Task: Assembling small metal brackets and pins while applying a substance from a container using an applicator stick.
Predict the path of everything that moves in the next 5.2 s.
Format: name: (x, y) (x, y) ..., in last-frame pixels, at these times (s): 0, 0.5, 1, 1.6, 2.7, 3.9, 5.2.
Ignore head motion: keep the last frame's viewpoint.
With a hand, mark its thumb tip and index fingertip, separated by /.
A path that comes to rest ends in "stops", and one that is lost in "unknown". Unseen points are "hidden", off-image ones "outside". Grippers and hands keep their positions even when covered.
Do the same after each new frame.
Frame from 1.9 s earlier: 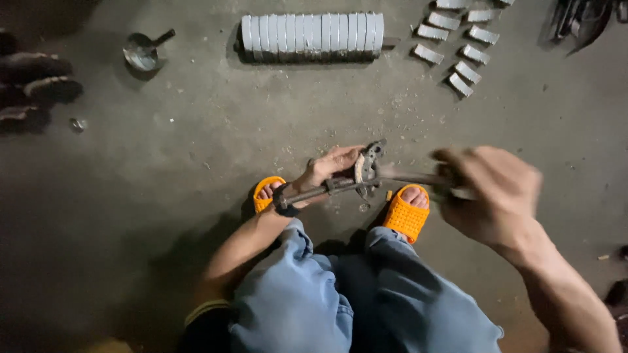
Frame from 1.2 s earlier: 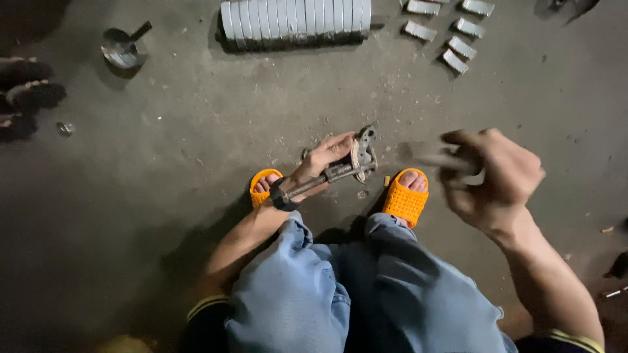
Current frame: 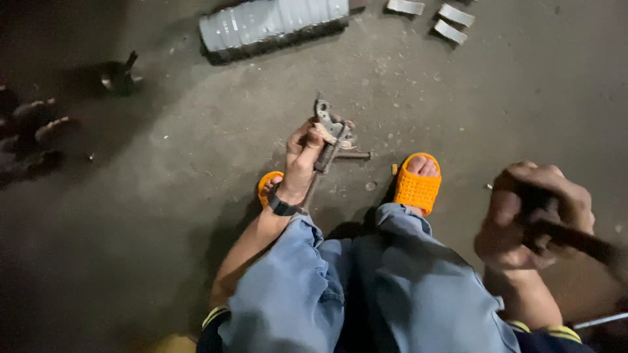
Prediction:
screw clamp with clamped brake shoe: (329, 142) (335, 139) (327, 139) (331, 132) (347, 142) (356, 169) (324, 90)
wide U-frame bolt clamp: (554, 227) (381, 159) (417, 157) (428, 147) (397, 140) (426, 113) (426, 113)
narrow U-frame bolt clamp: (345, 155) (345, 155) (345, 155) (345, 155) hidden (377, 193) (349, 116)
left hand: (319, 130)/(328, 125) (323, 124)/(339, 118) (324, 116)/(336, 127) (326, 117)/(333, 126) (345, 142)/(334, 129) (348, 175)/(344, 166) (340, 95)/(331, 87)
right hand: (488, 183)/(490, 179) (393, 173)/(386, 149) (414, 160)/(416, 139) (403, 149)/(402, 144) (381, 151)/(387, 151) (380, 220)/(343, 205) (313, 94)/(327, 105)

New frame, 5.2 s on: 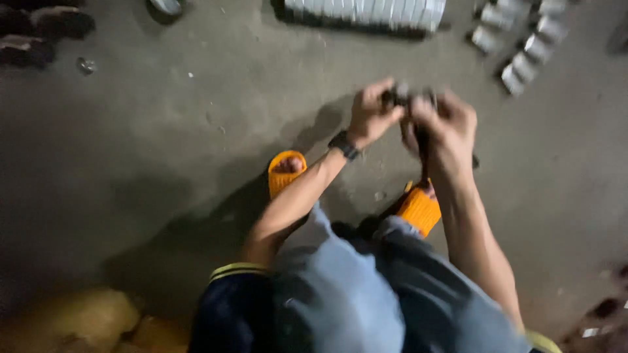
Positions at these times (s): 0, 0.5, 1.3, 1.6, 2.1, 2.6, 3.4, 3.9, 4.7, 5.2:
screw clamp with clamped brake shoe: (400, 97) (377, 101) (361, 128) (357, 132) (343, 107) (320, 101) hidden hidden hidden hidden
narrow U-frame bolt clamp: (424, 132) (474, 161) (389, 188) (380, 187) (377, 144) (382, 135) (394, 138) stops
dark long-bolt screw clamp: hidden hidden hidden hidden hidden hidden hidden hidden outside (486, 124)
left hand: (400, 105)/(394, 95) (371, 110)/(371, 83) (351, 156)/(348, 156) (374, 154)/(384, 139) (327, 121)/(329, 113) (297, 109)/(303, 103) unknown
right hand: (411, 100)/(417, 115) (471, 151)/(457, 121) (386, 158)/(391, 183) (378, 168)/(385, 189) (364, 141)/(360, 137) (379, 151)/(388, 137) (398, 174)/(395, 171) outside outside (515, 94)/(498, 82)

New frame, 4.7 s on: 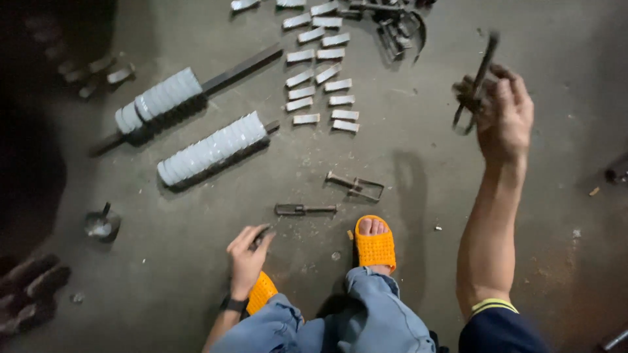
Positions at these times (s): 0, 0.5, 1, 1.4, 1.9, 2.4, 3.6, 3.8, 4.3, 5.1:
dark long-bolt screw clamp: (476, 86) (290, 193) (269, 210) (197, 241) (159, 245) (144, 226) (220, 216) (220, 222) (233, 227) (200, 247)
gray curved brake shoe: (257, 127) (257, 127) (257, 127) (257, 127) (259, 129) (216, 231) (221, 218) (224, 221) (230, 228) (194, 241)
small curved brake lining pad: (345, 126) (345, 126) (345, 126) (345, 126) (345, 126) (345, 126) (345, 126) (345, 126) (331, 123) (244, 234)
left hand: (272, 233)/(271, 230) (295, 220)/(299, 217) (278, 229)/(281, 235) (203, 262)/(204, 259) (162, 264)/(146, 245) (149, 268)/(128, 215) (200, 232)/(204, 213) (207, 234)/(212, 214) (209, 237)/(223, 221) (175, 271)/(185, 242)
right hand: (500, 80)/(491, 69) (276, 175)/(271, 170) (259, 193)/(253, 172) (262, 149)/(271, 138) (261, 144)/(268, 146) (223, 266)/(231, 255) (192, 229)/(160, 186) (292, 136)/(278, 101) (331, 135)/(318, 120) (216, 274)/(231, 274)

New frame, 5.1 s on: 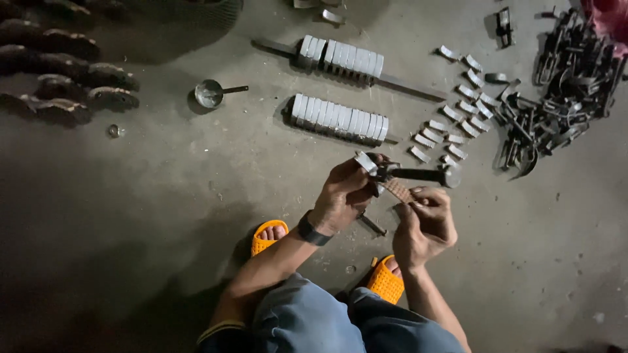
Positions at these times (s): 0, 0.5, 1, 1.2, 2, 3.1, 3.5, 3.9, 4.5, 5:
dark long-bolt screw clamp: (402, 174) (421, 201) (422, 206) (417, 196) (382, 186) (337, 165) (365, 143) (381, 119) (396, 144) (395, 160)
gray curved brake shoe: (368, 166) (378, 181) (378, 182) (374, 177) (359, 173) (348, 170) (350, 147) (358, 145) (371, 158) (366, 163)
small curved brake lining pad: (398, 190) (387, 185) (386, 185) (381, 179) hidden (353, 176) (356, 159) (359, 140) hidden hidden
thin curved steel strip: hidden hidden hidden hidden hidden (599, 185) (406, 175) (380, 153) (374, 148) (369, 153)
left hand: (365, 174)/(379, 162) (385, 193)/(392, 177) (385, 194)/(387, 189) (383, 186)/(385, 184) (356, 176)/(370, 172) (335, 169)/(343, 155) (344, 151)/(352, 142) (348, 134)/(357, 127) (364, 149)/(366, 147) (362, 154)/(372, 147)
right hand: (400, 200)/(411, 208) (381, 201)/(394, 204) (381, 201)/(393, 206) (380, 203)/(393, 195) (406, 179)/(406, 174) (586, 198)/(582, 216) (408, 189)/(420, 190) (384, 173)/(394, 170) (406, 158)/(411, 143) (378, 162)/(393, 150)

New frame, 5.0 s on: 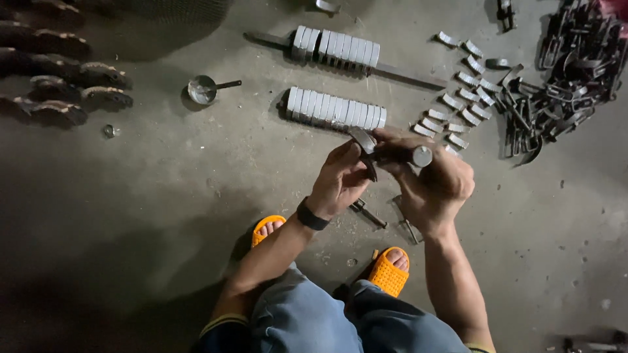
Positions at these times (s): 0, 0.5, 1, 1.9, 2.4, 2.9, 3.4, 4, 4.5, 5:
wide U-frame bolt clamp: (407, 224) (407, 224) (407, 224) (407, 224) (407, 224) (407, 224) (424, 227) (468, 269) (410, 231) (406, 238)
dark long-bolt screw clamp: (391, 154) (396, 163) (402, 172) (390, 191) (401, 199) (356, 205) (331, 208) (338, 216) (342, 220) (340, 221)
gray curved brake shoe: (363, 157) (363, 157) (364, 160) (372, 174) (398, 182) (367, 180) (359, 204) (370, 213) (374, 217) (372, 219)
small curved brake lining pad: hidden hidden hidden hidden hidden (368, 190) (352, 203) (363, 212) (366, 216) (365, 217)
thin curved steel strip: (365, 147) (362, 149) (365, 154) (380, 166) (370, 182) (360, 198) (351, 212) (360, 220) stops
left hand: (358, 148)/(368, 141) (358, 154)/(367, 144) (369, 161)/(370, 150) (384, 194)/(374, 175) (388, 175)/(412, 169) (361, 180)/(366, 188) (353, 195)/(362, 194) (363, 201)/(378, 207) (367, 205)/(376, 202) (367, 207)/(372, 205)
right hand: (371, 158)/(386, 145) (394, 166)/(399, 143) (407, 180)/(434, 165) (404, 206)/(408, 206) (404, 213)/(400, 221) (365, 229)/(366, 237) (415, 235)/(419, 230) (446, 233)/(448, 243) (423, 229)/(418, 210) (419, 232)/(415, 211)

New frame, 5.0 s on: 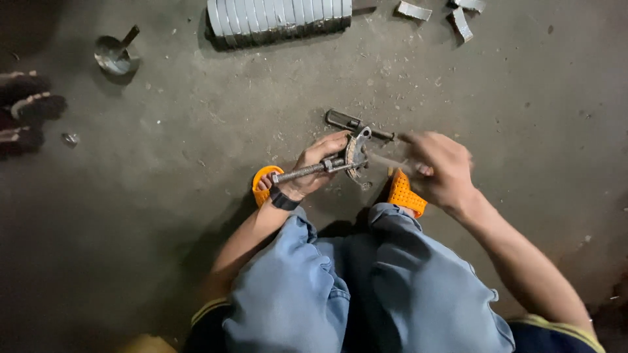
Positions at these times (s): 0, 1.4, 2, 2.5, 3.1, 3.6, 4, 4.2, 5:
wide U-frame bolt clamp: (404, 165) (449, 122) stops
narrow U-frame bolt clamp: (357, 126) (357, 126) (357, 126) (352, 111) (375, 218) (371, 212) (381, 158) (374, 138) (367, 152)
dark long-bolt screw clamp: (320, 168) (360, 132) (337, 161) (295, 172) (355, 191) (359, 176) (348, 136) (347, 121) (330, 127)
gray curved brake shoe: (358, 152) (343, 109) (328, 142) (287, 164) (352, 179) (356, 161) (345, 126) (344, 114) (317, 110)
thin curved steel strip: (347, 162) (349, 101) (332, 136) (288, 160) (359, 176) (365, 155) (352, 115) (349, 105) (324, 100)
left hand: (347, 141)/(356, 134) (338, 134)/(344, 91) (337, 149)/(325, 136) (313, 170)/(297, 165) (344, 196)/(346, 185) (359, 178)/(359, 158) (359, 130)/(348, 128) (360, 123)/(346, 107) (312, 131)/(307, 87)
right hand: (416, 157)/(401, 136) (372, 147)/(374, 147) (352, 173)/(362, 184) (353, 111)/(350, 107) (365, 243)/(363, 229) (353, 232)/(348, 212) (354, 160)/(356, 146) (347, 135)/(356, 126) (349, 145)/(347, 142)

